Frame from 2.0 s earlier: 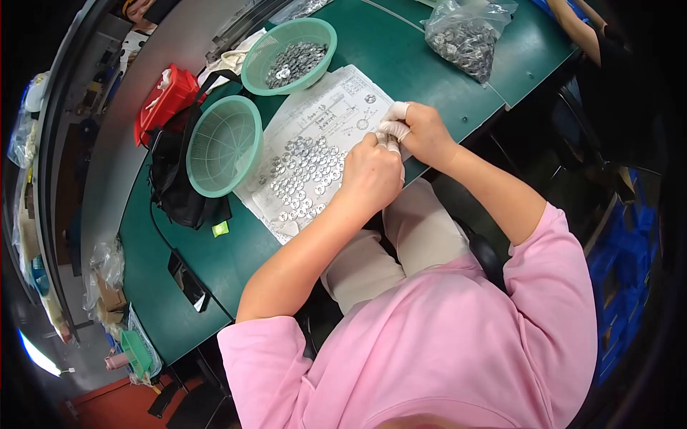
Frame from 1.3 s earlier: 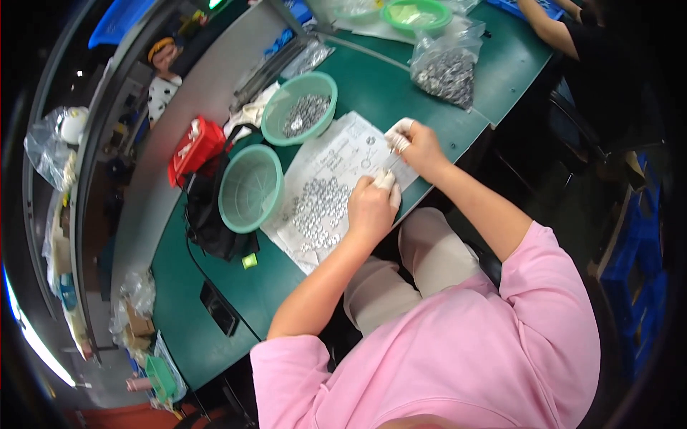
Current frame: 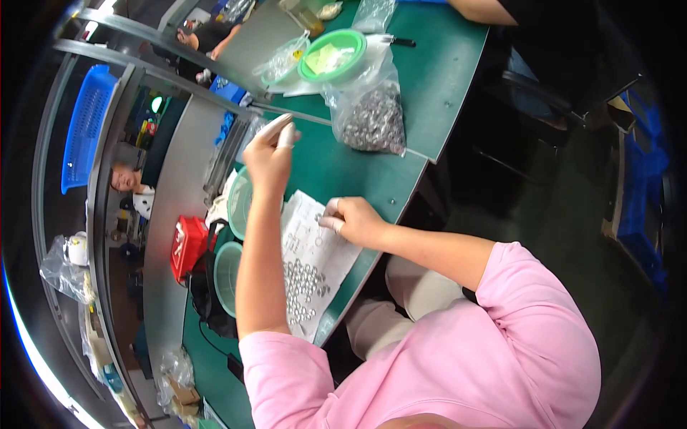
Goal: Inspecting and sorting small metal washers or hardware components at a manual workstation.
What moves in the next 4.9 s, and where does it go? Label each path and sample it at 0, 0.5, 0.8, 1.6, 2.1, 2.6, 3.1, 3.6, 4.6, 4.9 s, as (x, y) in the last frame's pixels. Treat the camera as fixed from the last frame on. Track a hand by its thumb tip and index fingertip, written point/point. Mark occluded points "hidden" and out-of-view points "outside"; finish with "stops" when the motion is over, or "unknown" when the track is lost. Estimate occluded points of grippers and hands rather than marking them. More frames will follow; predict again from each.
pile of silver washers: (302, 290) (302, 290) (286, 289) stops
left hand: (290, 126)/(289, 117) (287, 274)/(283, 261) (313, 264)/(303, 250) (333, 255)/(329, 243) (331, 256)/(328, 244) (332, 255)/(329, 241) (332, 253)/(330, 242) (331, 254)/(328, 243) (331, 254)/(322, 240) (332, 254)/(321, 238)
right hand: (321, 223)/(328, 218) (320, 215)/(330, 214) (327, 214)/(335, 213) (332, 225)/(336, 223) (330, 237)/(334, 232) (332, 234)/(334, 230) (331, 232)/(334, 229) (331, 239)/(334, 235) (328, 230)/(331, 229) (327, 241)/(329, 236)

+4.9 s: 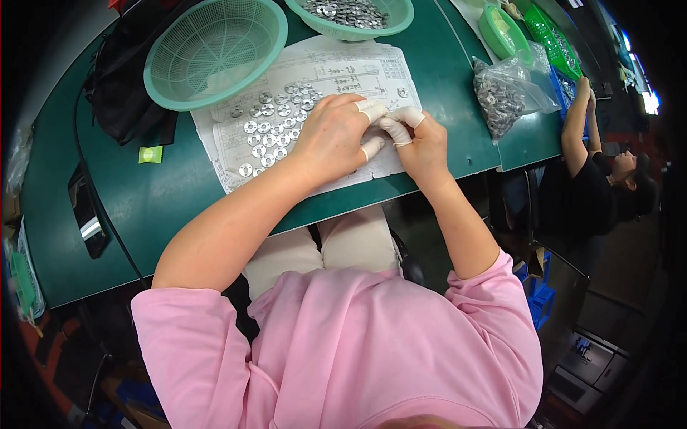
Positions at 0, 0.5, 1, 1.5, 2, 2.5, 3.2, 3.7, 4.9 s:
left hand: (377, 140)/(384, 115) (375, 138)/(382, 114) (376, 140)/(382, 118) (380, 144)/(388, 129) (372, 145)/(388, 129) (373, 144)/(384, 133) (380, 145)/(391, 126) (381, 155)/(382, 139) (380, 155)/(377, 142)
right hand: (380, 122)/(387, 121) (389, 116)/(391, 115) (395, 123)/(394, 118) (401, 129)/(403, 120) (397, 126)/(404, 126) (395, 126)/(404, 127) (396, 122)/(403, 124) (391, 130)/(398, 130) (385, 124)/(390, 119)

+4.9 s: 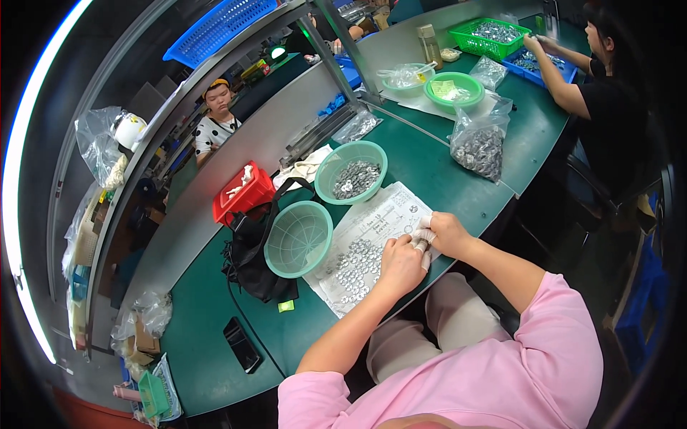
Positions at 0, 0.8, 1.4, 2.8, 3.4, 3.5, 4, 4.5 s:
silver metal washer: hidden (421, 240) (419, 240) (418, 240) (401, 222) (398, 219) (462, 98) hidden
left hand: (426, 255)/(421, 248) (428, 251)/(421, 251) (428, 250)/(422, 249) (426, 248)/(421, 246) (404, 235)/(403, 228) (397, 218)/(394, 211) (455, 95)/(450, 90) (365, 182)/(366, 177)
right hand: (417, 234)/(419, 229) (417, 234)/(419, 229) (418, 232)/(418, 227) (416, 220)/(419, 217) (416, 213)/(420, 214) (414, 215)/(419, 215) (406, 226)/(415, 224) (414, 222)/(420, 223)

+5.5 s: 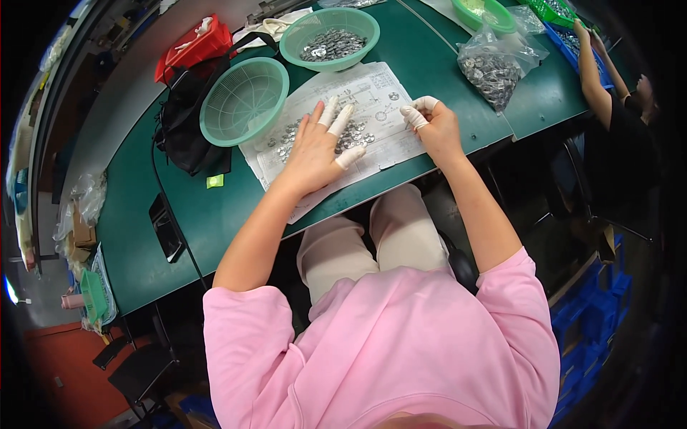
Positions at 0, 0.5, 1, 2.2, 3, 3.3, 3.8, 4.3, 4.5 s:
pile of silver washers: (319, 140) (330, 136) (300, 137) stops
left hand: (361, 153)/(350, 110) (351, 145)/(341, 108) (382, 133)/(386, 119) (384, 137)/(387, 130) stops
right hand: (401, 107)/(407, 114) (401, 107)/(407, 113) (405, 108)/(408, 112) (397, 120)/(403, 122) (396, 119)/(401, 120) (393, 123)/(397, 124) (389, 127)/(396, 126) (397, 122)/(402, 124) (397, 121)/(402, 123)

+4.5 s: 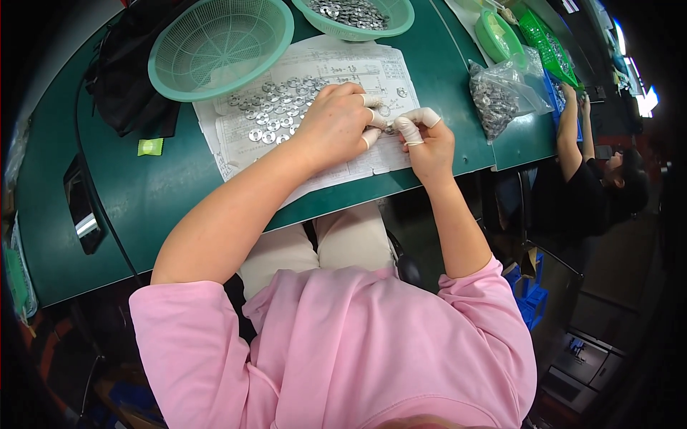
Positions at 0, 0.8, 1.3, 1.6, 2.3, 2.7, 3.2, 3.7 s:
small stack of silver washers: (392, 129) (391, 129) (390, 129) (390, 129) (388, 128) (405, 110) (399, 114) (383, 126)
right hand: (396, 119)/(398, 122) (385, 124)/(392, 126) (397, 118)/(401, 122) (392, 111)/(394, 116) (384, 113)/(388, 115) (407, 98)/(406, 105) (399, 105)/(400, 110) (385, 119)/(392, 121)

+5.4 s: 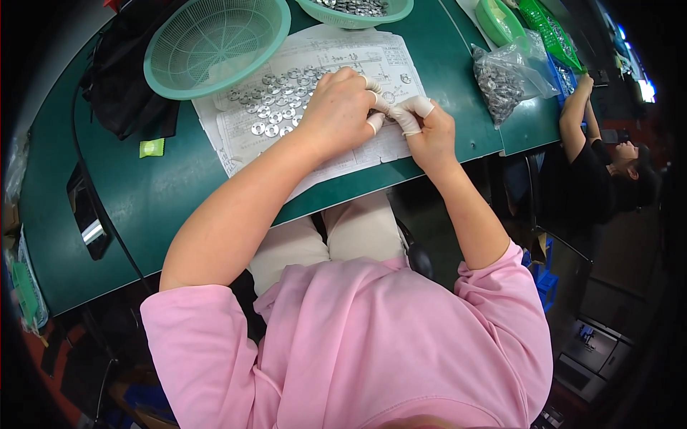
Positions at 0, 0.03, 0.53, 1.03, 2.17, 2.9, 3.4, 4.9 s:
left hand: (377, 116)/(383, 109) (377, 117)/(382, 109) (377, 116)/(383, 109) (374, 111)/(380, 105) (374, 112)/(381, 105) (378, 117)/(381, 108) (378, 117)/(381, 107) (367, 100)/(373, 93)
right hand: (392, 109)/(398, 111) (392, 109)/(399, 111) (397, 106)/(400, 109) (396, 94)/(396, 98) (394, 96)/(398, 96) (389, 104)/(398, 101) (388, 103)/(397, 104) (395, 95)/(396, 100)

